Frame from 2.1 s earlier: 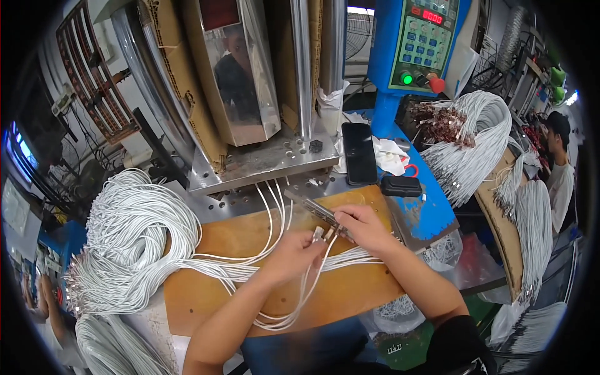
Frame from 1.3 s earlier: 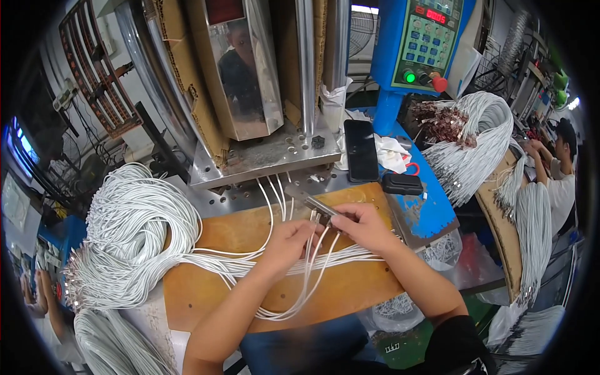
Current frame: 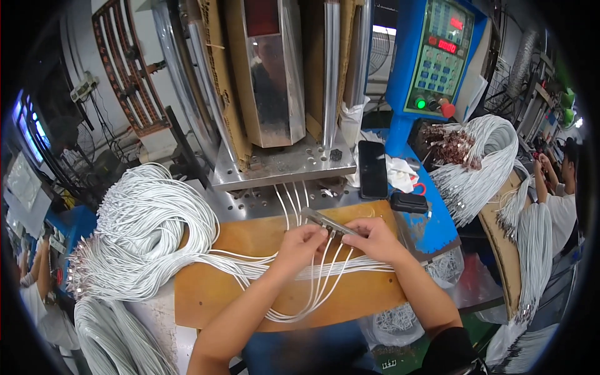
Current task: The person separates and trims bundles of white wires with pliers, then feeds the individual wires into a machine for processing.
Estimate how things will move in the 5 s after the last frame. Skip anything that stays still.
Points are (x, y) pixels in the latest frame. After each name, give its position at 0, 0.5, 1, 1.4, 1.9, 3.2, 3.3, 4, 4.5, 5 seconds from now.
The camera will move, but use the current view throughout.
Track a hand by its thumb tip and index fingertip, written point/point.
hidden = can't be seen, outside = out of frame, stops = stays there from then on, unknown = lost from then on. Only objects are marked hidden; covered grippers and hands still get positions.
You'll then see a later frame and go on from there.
metal jig bar: (333, 225) (346, 241) (346, 241) (346, 241) (340, 235) hidden hidden hidden hidden hidden
metal jig bar: hidden hidden hidden (312, 197) (336, 204) stops
bunch of four white cables: (293, 208) (295, 229) (295, 221) (224, 238) hidden hidden hidden hidden hidden hidden
bunch of four white cables: (319, 292) (317, 296) (317, 296) (317, 296) (313, 296) (295, 236) (298, 235) (289, 239) stops
left hand: (325, 233)/(327, 234) (299, 199)/(303, 193) (298, 195)/(308, 191) (229, 245)/(243, 239) (271, 238)/(265, 236) (287, 188)/(283, 173) (286, 187)/(283, 171) (239, 327)/(240, 299) (242, 327)/(241, 299) (317, 278)/(320, 262)
right hand: (345, 241)/(343, 232) (324, 175)/(326, 171) (325, 157)/(328, 146) (338, 199)/(349, 201) (368, 259)/(376, 253) (299, 181)/(295, 172) (299, 178)/(293, 170) (375, 307)/(365, 283) (377, 310)/(366, 281) (332, 206)/(335, 196)

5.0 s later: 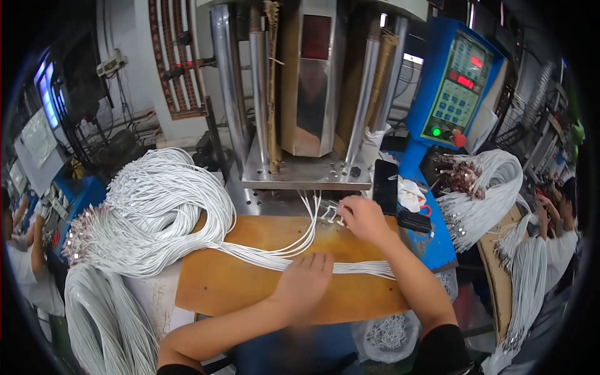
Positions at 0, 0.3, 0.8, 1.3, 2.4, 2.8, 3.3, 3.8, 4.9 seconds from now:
metal jig bar: (345, 212) (345, 212) (345, 212) (338, 210) (337, 223) (339, 225) (331, 221) (332, 219) (337, 221)
bunch of four white cables: hidden hidden (328, 269) (307, 296) (317, 297) (317, 291) (314, 294) (313, 293) (318, 293)
white plastic molding runner: (333, 216) (410, 258) hidden hidden hidden hidden hidden hidden hidden
left hand: (319, 278)/(323, 263) (305, 274)/(305, 268) (310, 276)/(310, 286) (347, 244)/(349, 256) (344, 253)/(344, 256) (337, 240)/(338, 246) (338, 246)/(336, 255) (337, 245)/(335, 255) (325, 239)/(327, 246)
right hand: (341, 214)/(344, 205) (402, 243)/(405, 237) (353, 272)/(356, 261) (353, 236)/(345, 217) (352, 236)/(340, 234) (352, 234)/(341, 230) (349, 237)/(341, 231) (352, 235)/(344, 231) (347, 245)/(347, 238)

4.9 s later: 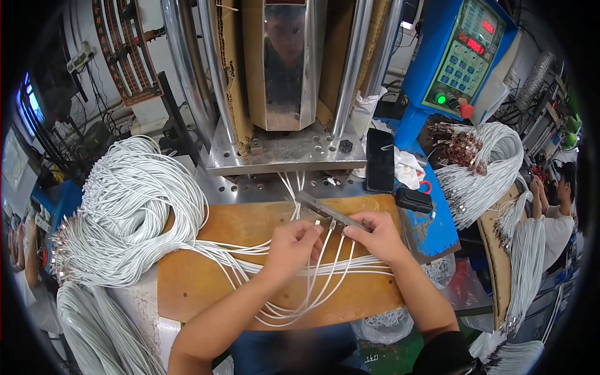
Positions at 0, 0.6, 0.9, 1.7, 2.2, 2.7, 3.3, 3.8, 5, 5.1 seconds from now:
metal jig bar: (333, 214) (334, 233) (340, 248) (340, 248) (341, 238) hidden hidden hidden hidden hidden
bunch of four white cables: (292, 211) (292, 211) (292, 224) (283, 273) hidden hidden hidden hidden hidden hidden
bunch of four white cables: (314, 295) (313, 300) (317, 303) (317, 303) (314, 299) (313, 233) (293, 223) (297, 225) (293, 228) (293, 228)
white plastic molding runner: hidden hidden hidden (313, 194) (326, 201) stops
left hand: (319, 227)/(322, 235) (296, 218)/(294, 206) (301, 185)/(307, 182) (307, 267)/(313, 275) (217, 209)/(211, 217) (337, 243)/(325, 235) (288, 176)/(283, 165) (291, 175)/(284, 166) (232, 320)/(232, 289) (239, 323)/(235, 292)
right hand: (345, 233)/(344, 223) (359, 230)/(362, 227) (323, 161)/(324, 156) (332, 182)/(342, 187) (365, 246)/(377, 241) (338, 157)/(336, 149) (317, 159)/(315, 148) (304, 160)/(300, 149) (364, 308)/(357, 280) (357, 311)/(354, 275)

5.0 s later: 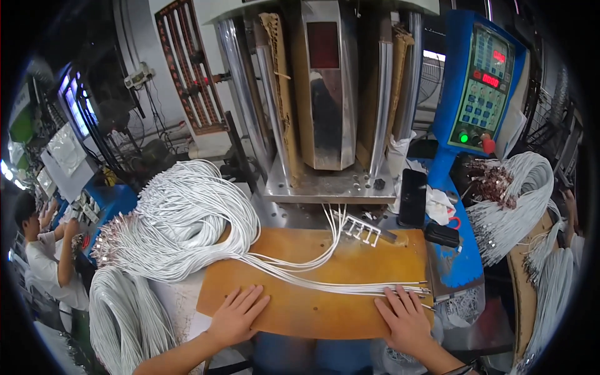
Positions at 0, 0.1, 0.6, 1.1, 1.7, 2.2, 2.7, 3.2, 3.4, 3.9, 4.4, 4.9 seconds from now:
metal jig bar: (367, 228) (367, 228) (367, 228) (367, 228) (370, 228) (370, 237) (361, 238) (373, 243) (367, 239) (367, 241) (363, 243) (373, 244)
bunch of four white cables: hidden hidden hidden (345, 265) (325, 303) (336, 306) (337, 308) (333, 308) (335, 305) (333, 305) (334, 305) (344, 304)
white plastic molding runner: (360, 231) (360, 231) (381, 229) hidden hidden hidden hidden hidden hidden hidden hidden hidden
left hand: (261, 327)/(267, 299) (267, 329)/(269, 301) (328, 295)/(325, 291) (321, 278)/(319, 282) (367, 254)/(368, 266) (368, 267)/(369, 268) (367, 272)/(370, 273) (365, 267)/(366, 267) (364, 265)/(366, 263) (359, 257)/(359, 263) (352, 250)/(354, 260) (336, 234)/(338, 229)
right hand: (382, 332)/(380, 304) (375, 332)/(377, 298) (392, 230)/(400, 232) (387, 288)/(393, 271) (382, 246)/(378, 231) (383, 250)/(376, 255) (382, 247)/(369, 246) (383, 247)/(373, 247) (381, 249)/(373, 248) (375, 258)/(373, 252) (373, 261)/(374, 254) (382, 257)/(385, 250)

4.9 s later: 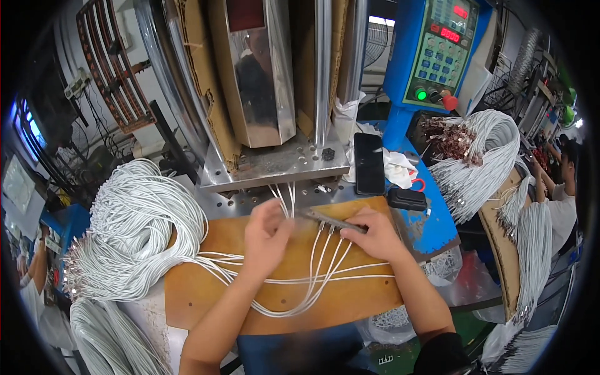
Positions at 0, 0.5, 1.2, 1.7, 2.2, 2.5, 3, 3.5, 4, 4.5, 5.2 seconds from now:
bunch of four white cables: (287, 204) (277, 238) (294, 240) (278, 240) (110, 183) hidden hidden hidden hidden hidden hidden
bunch of four white cables: (313, 292) (309, 295) (309, 295) (309, 295) (309, 295) (306, 297) (294, 240) (291, 231) (289, 230) (280, 231) (280, 231)
left hand: (291, 215)/(292, 208) (283, 198)/(290, 194) (297, 193)/(305, 188) (285, 197)/(296, 201) (120, 194)/(126, 212) (278, 267)/(274, 248) (320, 226)/(314, 222) (290, 192)/(285, 187) (278, 180)/(278, 164) (238, 334)/(234, 302) (233, 325)/(234, 296)
right hand: (346, 232)/(348, 224) (341, 234)/(340, 227) (331, 141)/(328, 134) (315, 159)/(317, 158) (328, 204)/(342, 199) (360, 246)/(363, 234) (325, 165)/(325, 159) (317, 159)/(315, 152) (292, 174)/(287, 162) (362, 314)/(355, 285) (370, 306)/(356, 278)

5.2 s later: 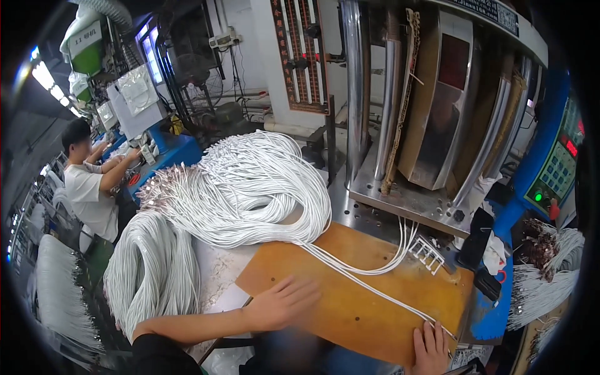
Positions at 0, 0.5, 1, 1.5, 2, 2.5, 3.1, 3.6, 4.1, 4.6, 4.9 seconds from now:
pair of white cables: (380, 292) (371, 287) (399, 274) stops
thick bundle of white cables: hidden hidden hidden hidden (161, 261) (144, 254) hidden hidden (225, 216) (310, 280) (326, 290)
left hand: (293, 315)/(315, 293) (328, 255)/(324, 230) (335, 238)/(328, 222) (324, 226)/(325, 218) (132, 213)/(128, 212) (149, 239)/(146, 249) unknown
right hand: (409, 360)/(419, 330) (399, 320)/(406, 302) (439, 261)/(444, 259) (484, 316)/(487, 314) (426, 301)/(429, 298) (415, 299)/(417, 299) (305, 288)/(303, 267) outside/(138, 374) (387, 338)/(362, 308) (386, 329)/(420, 291) (417, 334)/(454, 303)

